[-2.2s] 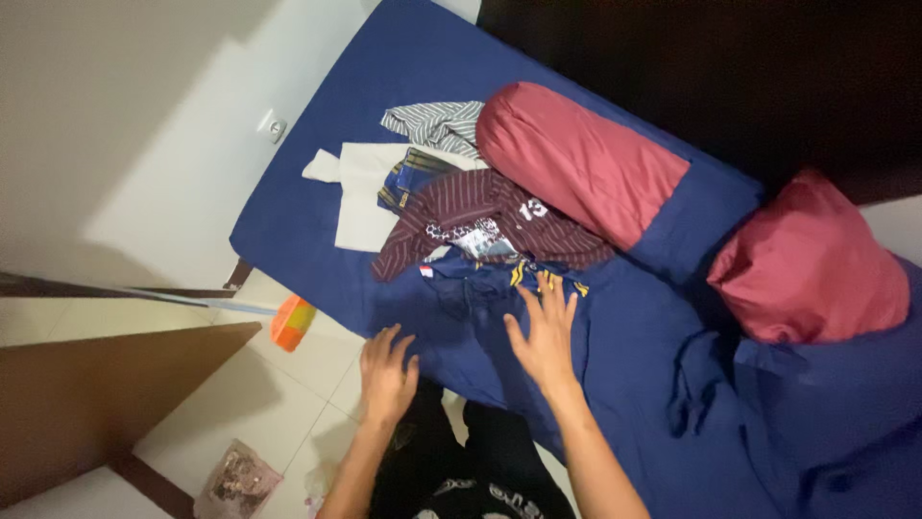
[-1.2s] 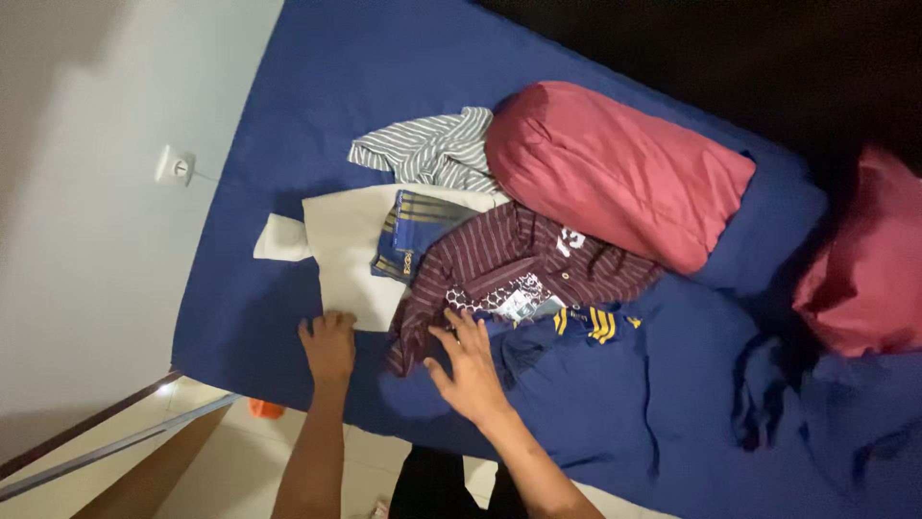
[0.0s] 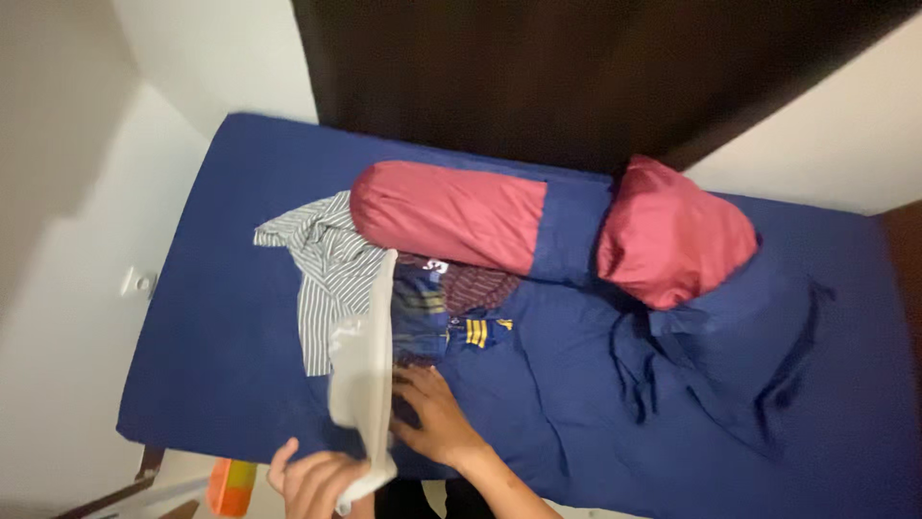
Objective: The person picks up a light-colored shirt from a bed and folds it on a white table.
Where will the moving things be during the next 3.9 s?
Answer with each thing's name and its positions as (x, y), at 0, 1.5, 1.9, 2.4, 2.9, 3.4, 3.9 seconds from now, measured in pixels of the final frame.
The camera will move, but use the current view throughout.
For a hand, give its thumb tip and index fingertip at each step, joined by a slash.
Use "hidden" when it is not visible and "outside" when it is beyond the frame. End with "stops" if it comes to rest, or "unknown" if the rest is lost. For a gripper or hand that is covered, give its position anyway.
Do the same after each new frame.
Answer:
light beige printed T-shirt: (363, 368) outside outside outside outside outside outside
left hand: (365, 468)/(361, 464) outside outside outside outside outside outside
right hand: (392, 425)/(387, 384) outside outside outside outside outside outside

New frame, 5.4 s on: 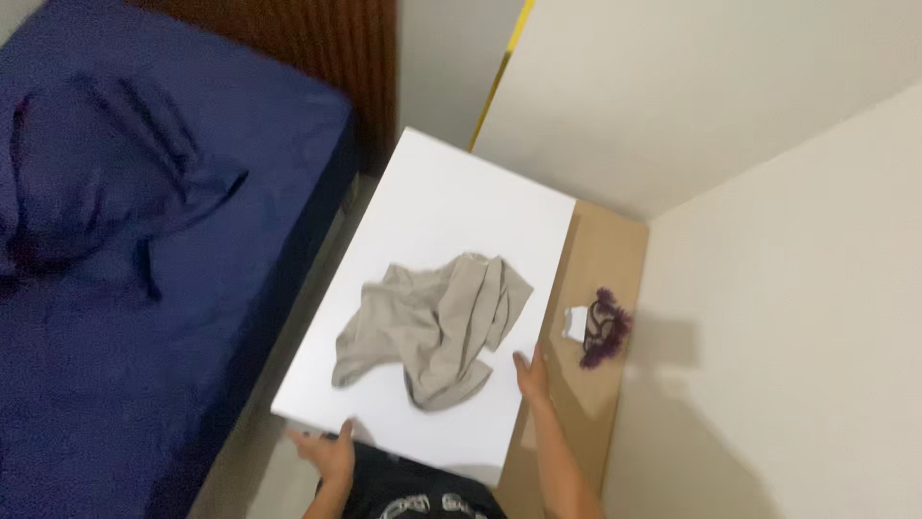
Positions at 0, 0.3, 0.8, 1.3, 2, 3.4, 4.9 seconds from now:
light beige printed T-shirt: (435, 327) (435, 327) (435, 327) (435, 327) (406, 276) (401, 297) (395, 287)
white folding table: (429, 300) (426, 293) (417, 251) (435, 189) (381, 273) stops
left hand: (352, 409)/(289, 412) (377, 405)/(376, 403) (363, 377)/(364, 373) (375, 320)/(378, 320) (422, 345)/(414, 341) (399, 387)/(399, 391) (448, 366)/(427, 386)
right hand: (508, 333)/(538, 312) (514, 322)/(545, 318) (492, 301)/(536, 291) (508, 261)/(551, 238) (487, 236)/(482, 227) (480, 203)/(484, 209) (500, 219)/(468, 197)

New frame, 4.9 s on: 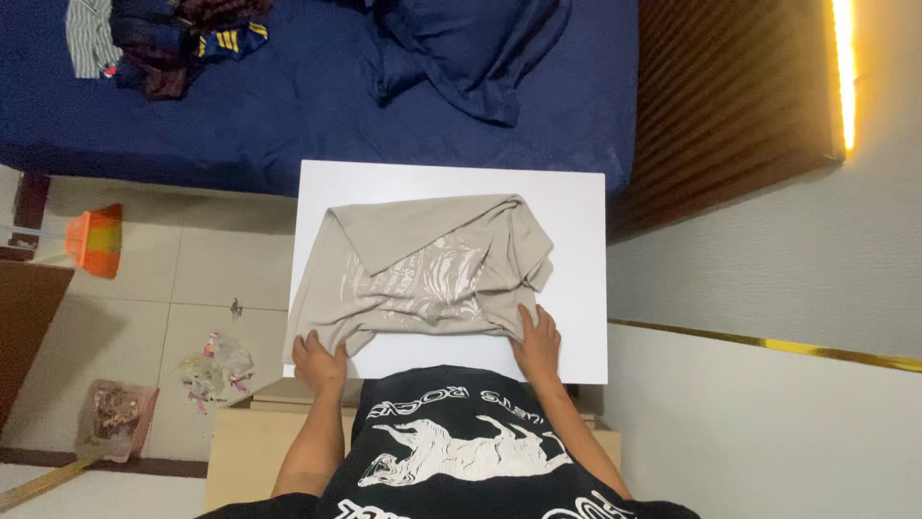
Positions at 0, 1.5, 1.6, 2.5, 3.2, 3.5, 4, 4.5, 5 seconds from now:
light beige printed T-shirt: (425, 274) (432, 295) (433, 294) (452, 284) (439, 293) (435, 296) (436, 300) (436, 307) (480, 323)
left hand: (343, 341)/(312, 327) (449, 336)/(446, 310) (436, 324)/(436, 308) (435, 320)/(435, 310) (392, 293)/(383, 292) (436, 344)/(424, 329) (425, 321)/(418, 324) (402, 303)/(397, 298) (435, 330)/(424, 296)
right hand: (511, 340)/(522, 305) (514, 289)/(492, 295) (520, 281)/(496, 293) (508, 293)/(535, 253) (494, 310)/(492, 302) (475, 318)/(474, 313) (463, 343)/(486, 290) (505, 320)/(491, 315) (528, 312)/(507, 294)

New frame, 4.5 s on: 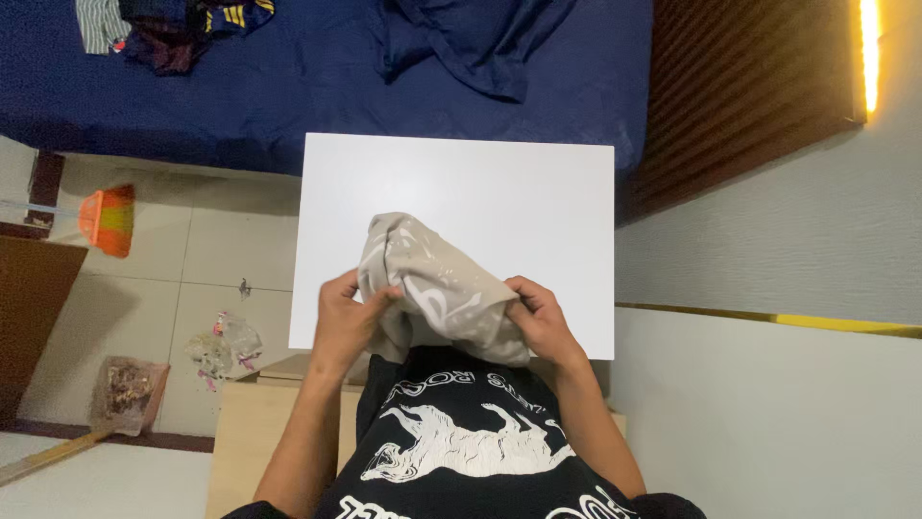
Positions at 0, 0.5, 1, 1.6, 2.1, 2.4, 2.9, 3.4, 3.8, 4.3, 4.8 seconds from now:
light beige printed T-shirt: (436, 291) (481, 307) (519, 306) (489, 257) (463, 274) (446, 285) (457, 304) (455, 307) (460, 303) (458, 317) (438, 302)
left hand: (402, 287)/(397, 281) (436, 314)/(424, 279) (430, 303)/(445, 291) (355, 274)/(362, 257) (401, 291)/(401, 282) (410, 301)/(398, 303) (412, 309)/(397, 280) (425, 322)/(421, 327) (382, 308)/(395, 321) (405, 312)/(420, 305) (403, 326)/(427, 313)
right hand: (507, 304)/(493, 299) (530, 296)/(509, 278) (600, 283)/(569, 263) (631, 257)/(631, 246) (545, 275)/(537, 267) (452, 337)/(441, 291) (474, 312)/(464, 303) (488, 299)/(479, 282) (533, 282)/(530, 266) (447, 351)/(433, 317) (439, 351)/(443, 297)

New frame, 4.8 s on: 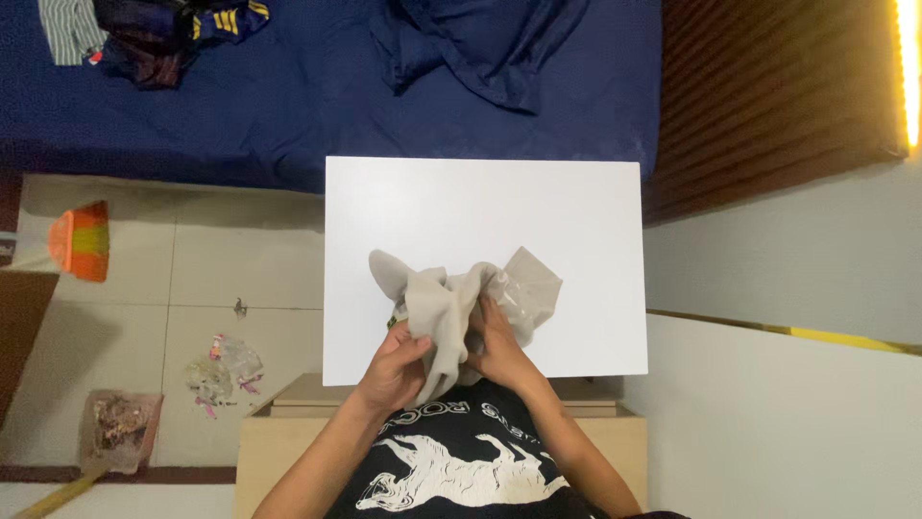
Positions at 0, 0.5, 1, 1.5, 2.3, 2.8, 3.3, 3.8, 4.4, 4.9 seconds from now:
light beige printed T-shirt: (458, 310) (438, 303) (439, 305) (473, 303) (436, 316) (436, 307) (413, 291) (431, 298) (426, 294) (416, 326)
left hand: (427, 337)/(450, 323) (358, 281)/(373, 276) (298, 270)/(315, 261) (461, 351)/(451, 352) (395, 340)/(375, 353) (384, 297)/(362, 286) (430, 302)/(428, 293) (398, 288)/(393, 283) (389, 299)/(406, 267) (406, 353)/(416, 348)
right hand: (459, 357)/(462, 304) (487, 332)/(491, 332) (529, 332)/(539, 334) (469, 332)/(477, 332) (528, 294)/(520, 284) (506, 298)/(502, 304) (447, 345)/(446, 304) (504, 290)/(495, 286) (480, 353)/(476, 340) (475, 309)/(466, 280)

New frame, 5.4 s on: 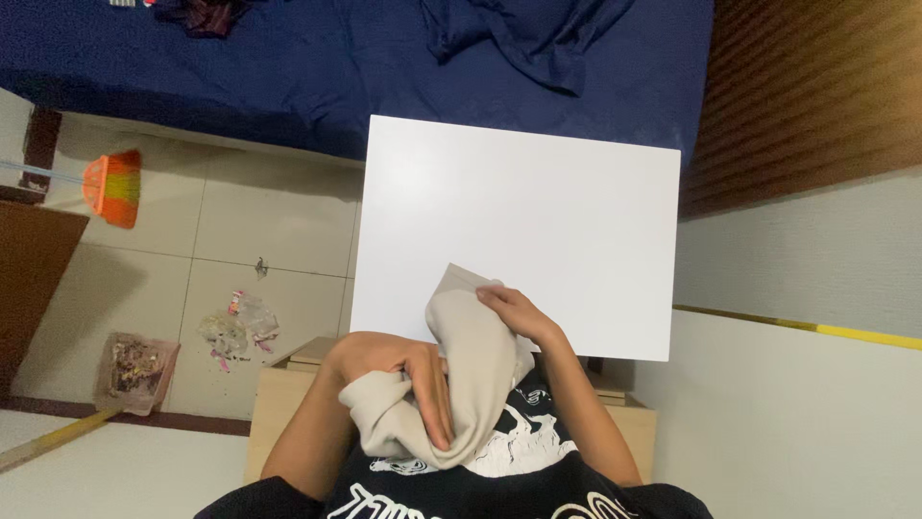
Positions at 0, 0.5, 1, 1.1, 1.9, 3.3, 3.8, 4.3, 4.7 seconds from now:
light beige printed T-shirt: (461, 368) (467, 314) (490, 286) (489, 287) (468, 288) (557, 288) (565, 298) (484, 268) (504, 254)
left hand: (380, 444)/(447, 428) (434, 355)/(456, 274) (405, 290)/(392, 239) (425, 308)/(417, 244) (466, 325)/(492, 292) (453, 301)/(459, 241) (428, 249)/(466, 246) (452, 273)/(475, 254) (488, 295)/(500, 256)
right hand: (480, 295)/(479, 287) (551, 279)/(529, 260) (608, 292)/(585, 260) (589, 294)/(567, 266) (503, 314)/(502, 257) (540, 283)/(581, 221) (538, 305)/(572, 240) (496, 320)/(521, 249) (524, 277)/(525, 255)

